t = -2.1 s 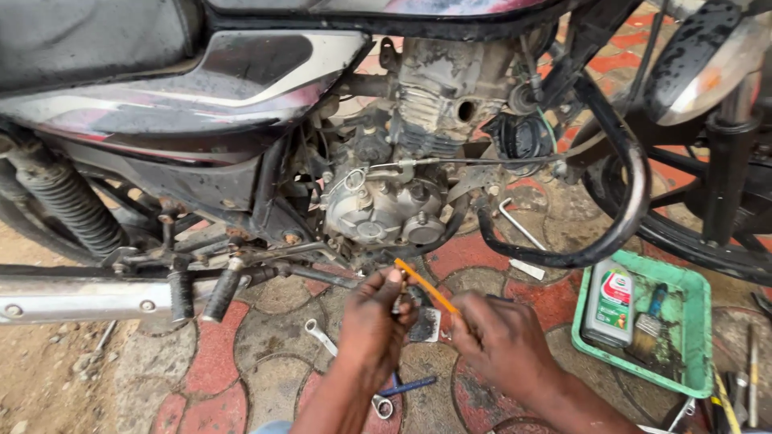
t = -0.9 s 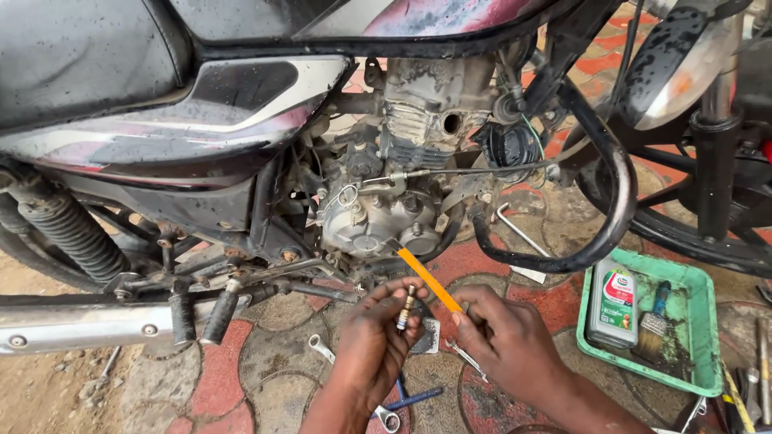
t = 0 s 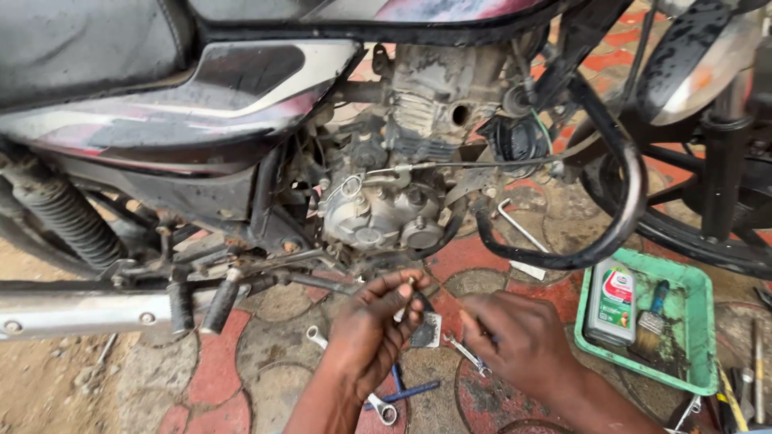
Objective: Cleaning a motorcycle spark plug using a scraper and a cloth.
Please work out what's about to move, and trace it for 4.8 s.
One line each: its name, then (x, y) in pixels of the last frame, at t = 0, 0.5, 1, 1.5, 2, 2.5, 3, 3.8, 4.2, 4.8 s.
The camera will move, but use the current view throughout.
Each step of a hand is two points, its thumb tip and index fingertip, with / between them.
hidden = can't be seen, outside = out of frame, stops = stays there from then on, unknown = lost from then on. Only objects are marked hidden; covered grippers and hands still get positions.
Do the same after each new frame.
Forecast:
spark plug: (404, 301) (426, 313) (430, 316) (423, 316) (420, 305) (419, 318) (393, 302) (381, 280) (407, 300) (424, 292)
orange scraper blade: (456, 310) (423, 294) (423, 295) (421, 297) (426, 293) (429, 304) (431, 302) (450, 296) (426, 283) (432, 279)
left hand: (405, 286)/(413, 275) (424, 304)/(429, 298) (423, 306)/(429, 302) (422, 317)/(427, 305) (414, 311)/(423, 296) (425, 322)/(431, 310) (396, 300)/(409, 275) (398, 287)/(394, 266) (426, 304)/(417, 281) (426, 294)/(432, 284)
right hand: (466, 316)/(468, 300) (457, 332)/(453, 310) (453, 338)/(450, 313) (447, 335)/(445, 314) (454, 327)/(455, 311) (451, 343)/(453, 325) (464, 339)/(465, 326) (471, 318)/(465, 295) (448, 312)/(452, 293) (454, 307)/(458, 286)

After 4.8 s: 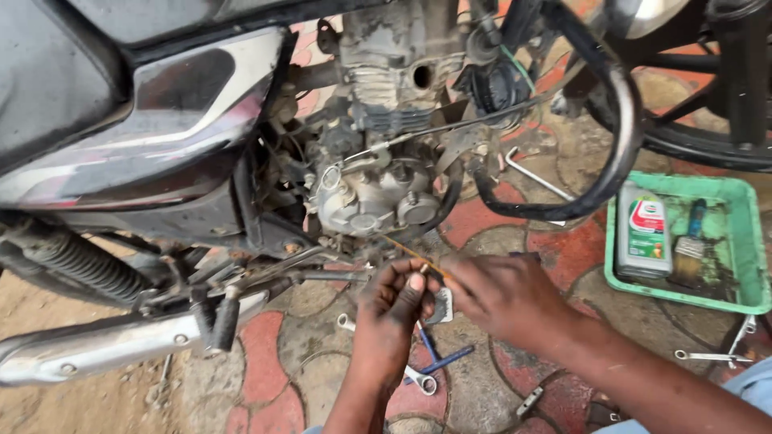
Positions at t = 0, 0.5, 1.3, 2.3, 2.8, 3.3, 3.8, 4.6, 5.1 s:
spark plug: (419, 276) (426, 276) (412, 276) (423, 282) (390, 275) (420, 302) (440, 283) (416, 282) (422, 284)
orange scraper blade: (425, 262) (436, 256) (436, 274) (428, 261) (420, 281) (433, 256) (433, 244) (427, 267) (425, 262)
left hand: (420, 278)/(427, 266) (431, 278)/(435, 264) (408, 271)/(419, 259) (412, 272)/(424, 262) (383, 264)/(392, 256) (430, 285)/(440, 275) (434, 278)/(446, 268) (409, 274)/(417, 265) (412, 273)/(422, 264)
right hand: (452, 286)/(452, 264) (460, 283)/(459, 260) (456, 287)/(448, 262) (447, 292)/(445, 272) (448, 309)/(446, 294) (462, 289)/(460, 282) (453, 281)/(454, 265) (456, 304)/(447, 278) (453, 295)/(450, 278)

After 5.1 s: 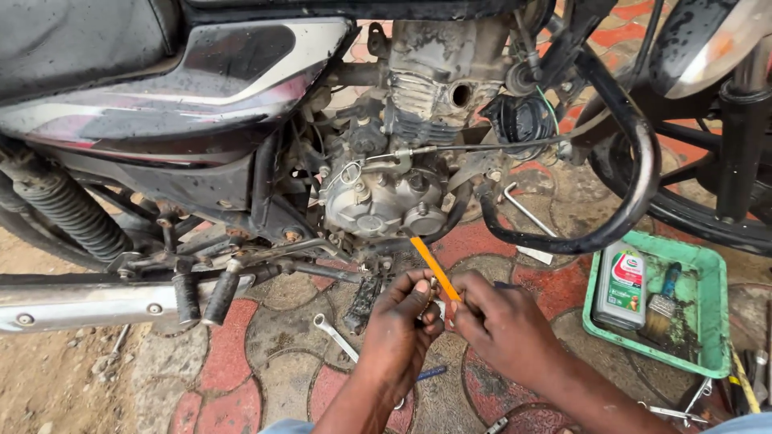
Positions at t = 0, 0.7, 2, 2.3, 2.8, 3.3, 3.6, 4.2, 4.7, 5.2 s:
spark plug: (432, 293) (400, 274) (431, 308) (425, 300) (414, 297) (423, 295) (412, 292) (400, 297) (404, 283) (426, 297)
orange scraper blade: (438, 272) (456, 283) (449, 270) (447, 269) (433, 282) (434, 276) (434, 283) (432, 290) (475, 243) (488, 291)
left hand: (424, 281)/(434, 274) (400, 268)/(408, 258) (438, 299)/(445, 295) (415, 292)/(423, 289) (411, 287)/(413, 287) (417, 284)/(418, 284) (408, 283)/(410, 283) (391, 276)/(393, 278) (389, 263)/(409, 257) (425, 300)/(438, 290)
right hand: (460, 309)/(459, 292) (482, 314)/(477, 295) (481, 300)/(479, 292) (477, 306)/(480, 297) (449, 320)/(457, 317) (447, 316)/(457, 315) (445, 321)/(455, 319) (442, 327)/(453, 327) (479, 280)/(475, 282) (478, 307)/(483, 296)

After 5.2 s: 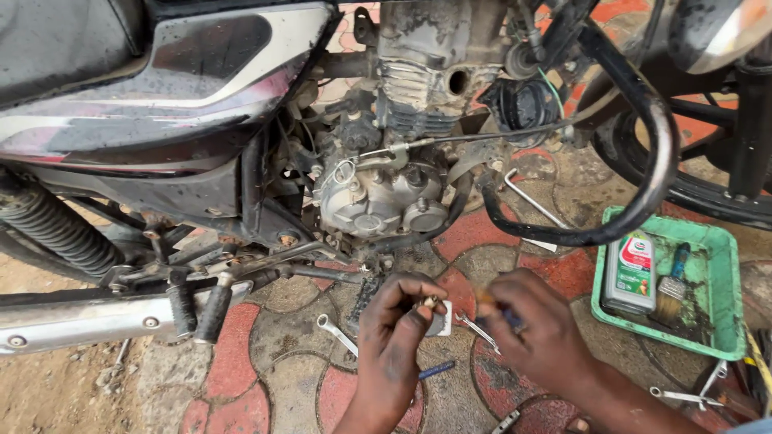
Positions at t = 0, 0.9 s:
orange scraper blade: (492, 301) (582, 316)
left hand: (427, 308)/(440, 296) (473, 334)/(477, 331)
right hand: (484, 309)/(488, 297) (520, 322)/(527, 313)

